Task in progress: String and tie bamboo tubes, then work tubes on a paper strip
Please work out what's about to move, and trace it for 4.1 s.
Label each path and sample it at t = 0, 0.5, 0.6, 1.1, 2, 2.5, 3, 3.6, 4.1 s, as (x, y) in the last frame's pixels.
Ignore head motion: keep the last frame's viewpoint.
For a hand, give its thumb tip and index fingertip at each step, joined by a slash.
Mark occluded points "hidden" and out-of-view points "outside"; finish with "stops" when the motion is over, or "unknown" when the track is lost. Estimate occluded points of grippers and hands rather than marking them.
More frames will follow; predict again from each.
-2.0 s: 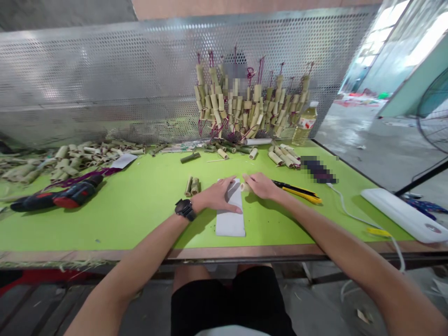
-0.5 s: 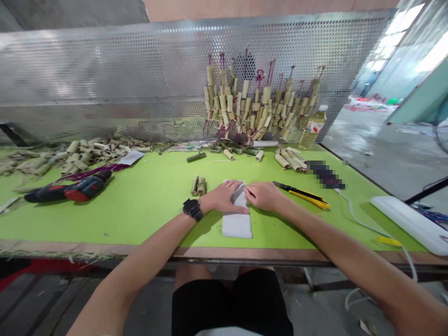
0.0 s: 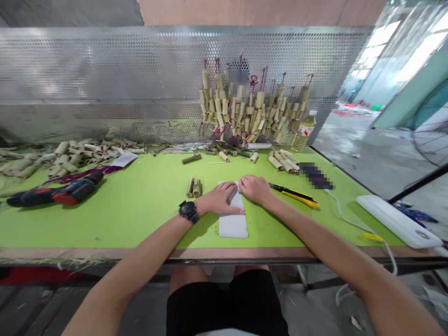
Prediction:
left hand: (245, 213)/(239, 186) (244, 213)/(240, 186) (244, 213)/(241, 187) (245, 212)/(240, 186) (244, 212)/(239, 186) (245, 213)/(240, 187) (246, 213)/(240, 187) (245, 210)/(238, 186) (242, 203)/(232, 182)
right hand: (239, 180)/(242, 185) (237, 191)/(243, 199) (238, 188)/(243, 196) (241, 179)/(244, 186) (238, 184)/(244, 191) (239, 187)/(246, 194) (239, 182)/(244, 190) (238, 187)/(242, 192) (238, 188)/(243, 195)

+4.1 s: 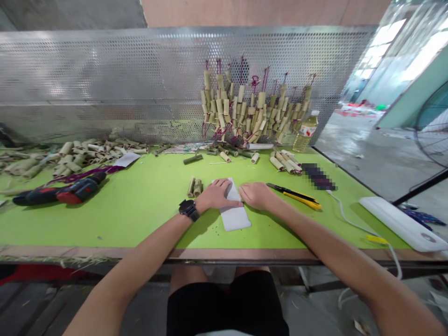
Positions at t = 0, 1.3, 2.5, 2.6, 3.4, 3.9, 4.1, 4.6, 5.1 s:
white paper strip: (232, 205) (235, 213) (231, 221) stops
left hand: (243, 204)/(233, 183) (247, 214)/(242, 187) (246, 225)/(242, 190) (247, 225)/(242, 188) (248, 225)/(240, 187) (247, 224)/(239, 186) (248, 222)/(240, 185) (249, 200)/(244, 188) (246, 195)/(241, 188)
right hand: (239, 189)/(244, 196) (237, 189)/(240, 195) (237, 188)/(243, 196) (239, 185)/(245, 192) (240, 183)/(246, 191) (243, 187)/(247, 195) (243, 179)/(245, 196) (242, 179)/(244, 198) (246, 178)/(247, 191)

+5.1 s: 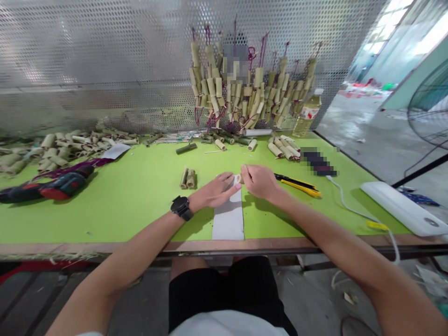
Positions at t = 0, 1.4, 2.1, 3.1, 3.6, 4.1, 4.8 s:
left hand: (241, 184)/(237, 177) (246, 210)/(235, 175) stops
right hand: (241, 167)/(243, 180) (243, 174)/(250, 186) (241, 174)/(248, 185) (238, 171)/(246, 179) (240, 174)/(247, 182) (240, 177)/(247, 186) (240, 173)/(249, 180)

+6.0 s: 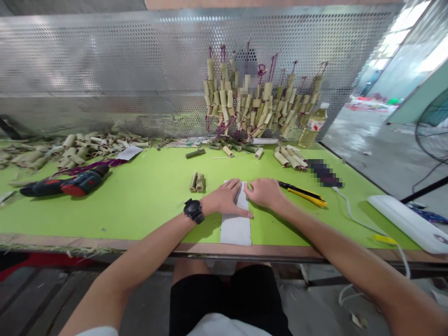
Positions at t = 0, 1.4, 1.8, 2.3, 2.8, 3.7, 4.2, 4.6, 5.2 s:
short bamboo tube: (249, 188) (249, 181) (254, 192) (253, 192) (251, 187) (247, 186) (242, 197) (241, 198) (246, 187)
right hand: (245, 184)/(254, 191) (244, 176)/(252, 186) (249, 171)/(252, 193) (246, 172)/(253, 197) (248, 174)/(254, 190) (246, 179)/(251, 187) (241, 184)/(246, 193) (240, 186)/(244, 194) (243, 181)/(249, 190)

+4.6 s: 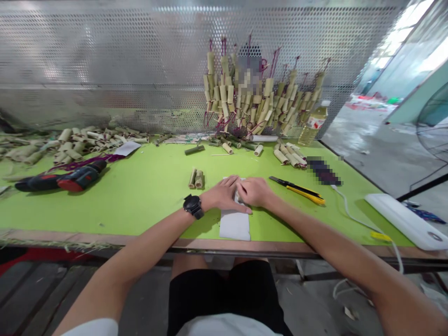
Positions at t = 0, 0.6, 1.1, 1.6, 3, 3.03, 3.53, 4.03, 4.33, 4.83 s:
short bamboo tube: (239, 195) (244, 184) (250, 183) (256, 183) (255, 178) (254, 178) (244, 183) (241, 186) stops
left hand: (253, 212)/(243, 179) (253, 212)/(242, 177) (253, 212)/(242, 177) (253, 212)/(240, 178) (253, 209)/(242, 177) (253, 207)/(242, 177) (250, 194)/(247, 189) (251, 197)/(248, 183) (253, 196)/(245, 189) (252, 196)/(247, 186)
right hand: (239, 182)/(243, 191) (241, 178)/(248, 187) (247, 170)/(254, 183) (254, 159)/(247, 183) (241, 172)/(257, 184) (241, 173)/(256, 184) (248, 168)/(250, 187) (237, 189)/(243, 191) (238, 181)/(245, 189) (237, 186)/(243, 190)

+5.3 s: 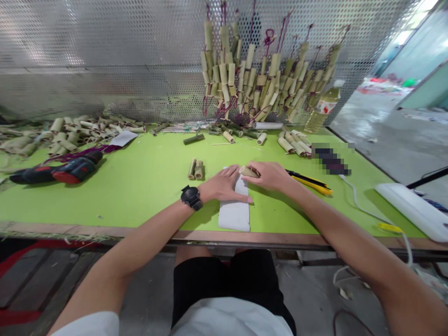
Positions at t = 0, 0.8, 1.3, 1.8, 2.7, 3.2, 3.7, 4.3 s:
short bamboo tube: (248, 173) (244, 178) (241, 184) (246, 176) (246, 176) (246, 179) stops
right hand: (242, 177)/(250, 175) (243, 172)/(248, 179) (241, 175)/(249, 181) (244, 170)/(253, 177) (243, 171)/(251, 173) (249, 170)/(252, 180) (242, 173)/(248, 182) (245, 169)/(251, 181)

